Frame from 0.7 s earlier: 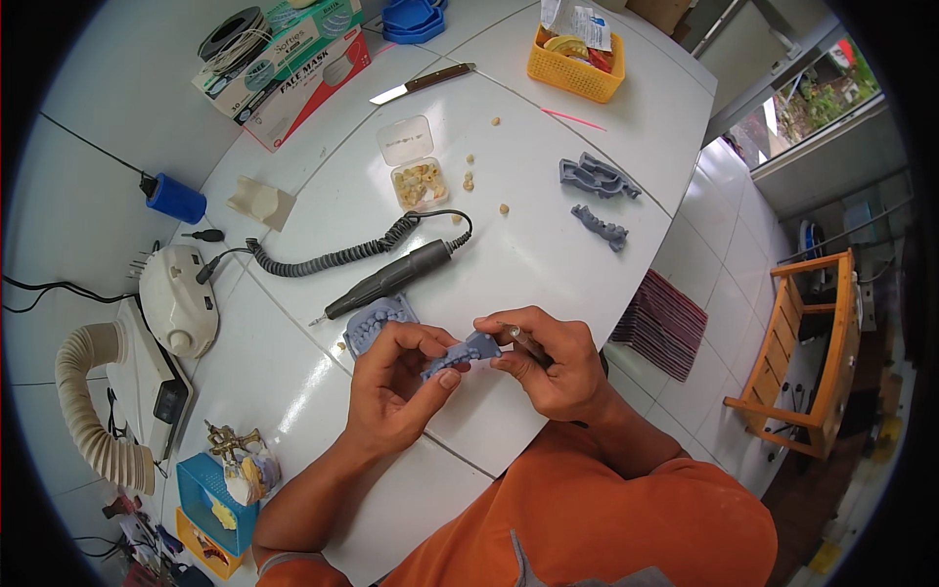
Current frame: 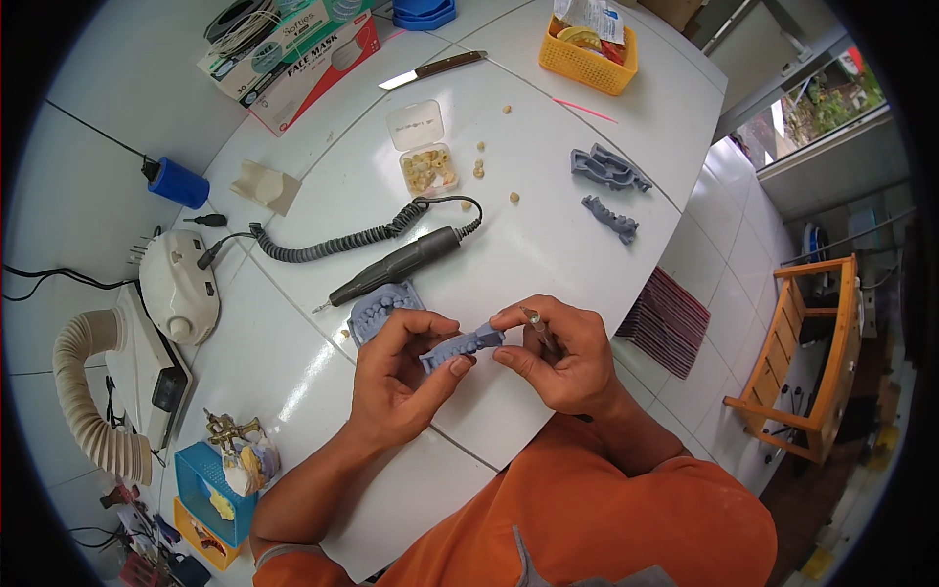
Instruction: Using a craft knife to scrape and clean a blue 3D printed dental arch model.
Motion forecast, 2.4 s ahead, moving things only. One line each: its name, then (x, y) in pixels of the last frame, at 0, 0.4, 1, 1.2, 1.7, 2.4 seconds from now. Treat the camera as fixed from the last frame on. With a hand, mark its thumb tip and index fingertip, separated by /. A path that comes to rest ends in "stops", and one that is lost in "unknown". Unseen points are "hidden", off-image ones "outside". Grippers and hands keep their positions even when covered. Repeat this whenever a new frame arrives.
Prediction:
left hand: (461, 363)/(448, 329) (459, 369)/(448, 335) (465, 383)/(450, 351) stops
right hand: (498, 355)/(500, 322) (511, 348)/(509, 326) (514, 342)/(511, 329) (514, 343)/(511, 332) (518, 349)/(516, 331) (515, 353)/(519, 323)

